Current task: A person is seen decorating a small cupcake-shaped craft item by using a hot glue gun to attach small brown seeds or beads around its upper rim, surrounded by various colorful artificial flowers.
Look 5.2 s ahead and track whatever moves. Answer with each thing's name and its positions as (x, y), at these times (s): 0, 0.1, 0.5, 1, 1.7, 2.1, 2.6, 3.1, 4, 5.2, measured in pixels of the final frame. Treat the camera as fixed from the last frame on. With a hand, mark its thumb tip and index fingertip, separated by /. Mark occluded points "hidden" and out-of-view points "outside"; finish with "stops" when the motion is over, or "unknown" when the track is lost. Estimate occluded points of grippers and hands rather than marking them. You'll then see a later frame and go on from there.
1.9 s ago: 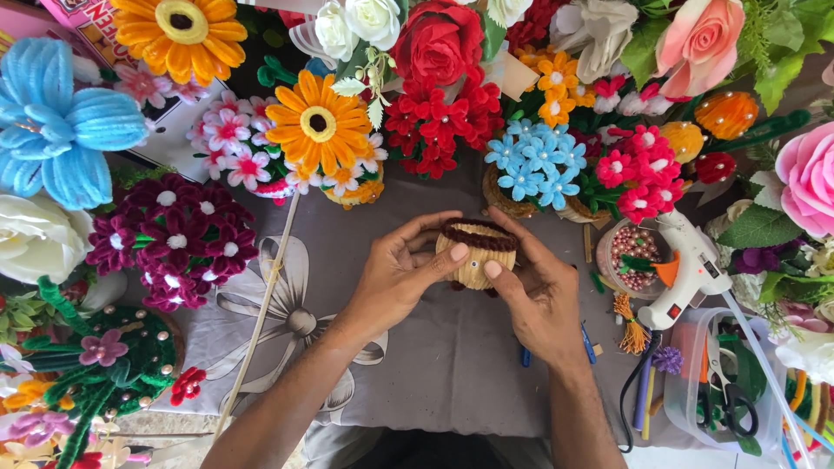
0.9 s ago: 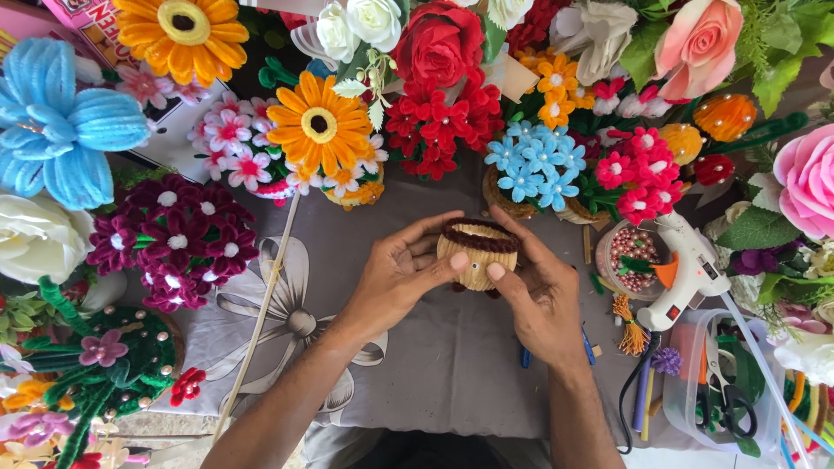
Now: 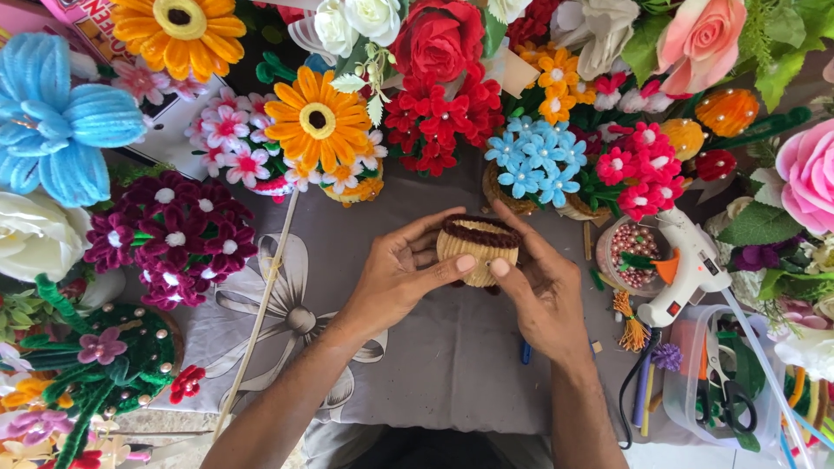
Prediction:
small tan craft pot with dark brown rim: (477, 249) (475, 248) (446, 238) (448, 238) (439, 241) (434, 244) (429, 252) stops
blue-handled cutting pliers: (528, 347) (528, 347) (528, 347) (553, 290) (559, 297) (527, 330) stops
short thin dark wire piece: hidden hidden hidden hidden (547, 262) (544, 260) (530, 268) (515, 277) (475, 234) (476, 234)
left hand: (474, 265)/(466, 207) (470, 264)/(462, 205) (444, 262)/(438, 199) (451, 280)/(435, 219) (440, 284)/(428, 233) (435, 288)/(427, 232) (440, 312)/(428, 208) (437, 264)/(430, 232) (459, 235)/(464, 235) (464, 237)/(470, 229)
right hand: (499, 257)/(498, 211) (525, 254)/(507, 208) (543, 300)/(552, 299) (529, 321)/(545, 324) (539, 302)/(576, 296) (550, 274)/(553, 260) (543, 271)/(551, 272) (520, 275)/(528, 270) (485, 251)/(496, 225) (482, 240)/(486, 229)

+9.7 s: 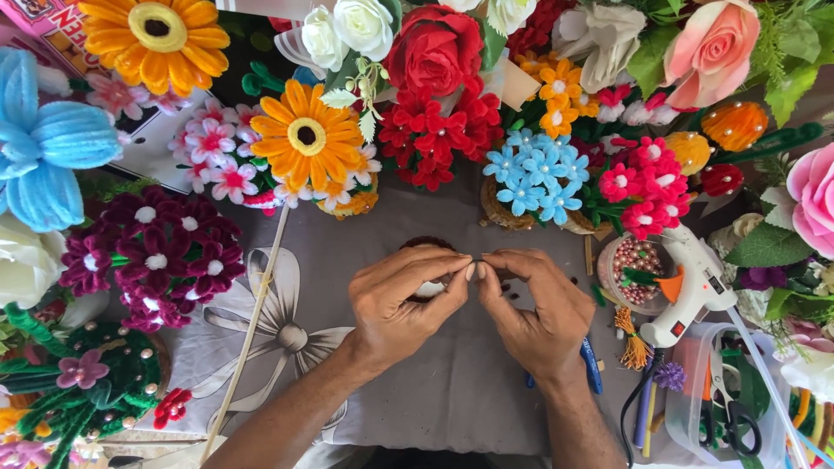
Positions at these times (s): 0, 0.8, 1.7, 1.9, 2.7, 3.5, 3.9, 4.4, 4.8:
left hand: (468, 265)/(469, 260) (469, 263)/(466, 261) (469, 266)/(469, 262) (468, 264)/(469, 262) (468, 264)/(467, 274) (468, 266)/(468, 274) (468, 266)/(468, 279) (470, 267)/(470, 277) (464, 263)/(462, 265)

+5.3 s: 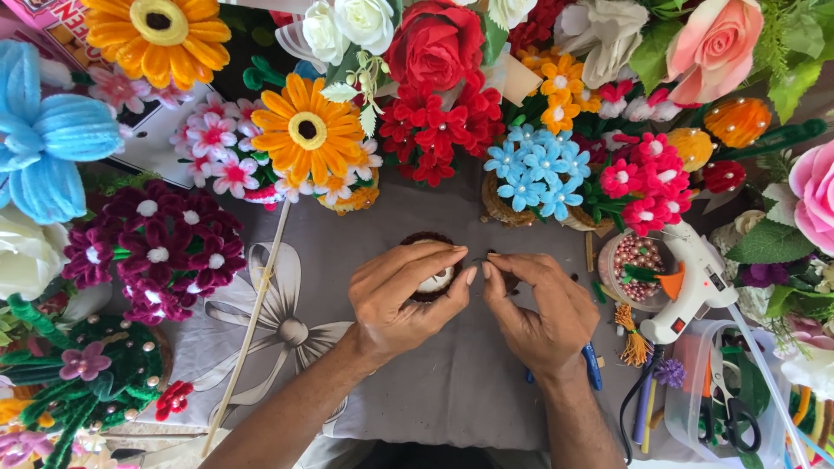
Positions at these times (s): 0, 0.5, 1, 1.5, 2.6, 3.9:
left hand: (472, 264)/(464, 254) (469, 262)/(467, 260) (473, 263)/(471, 262) (473, 267)/(471, 269) stops

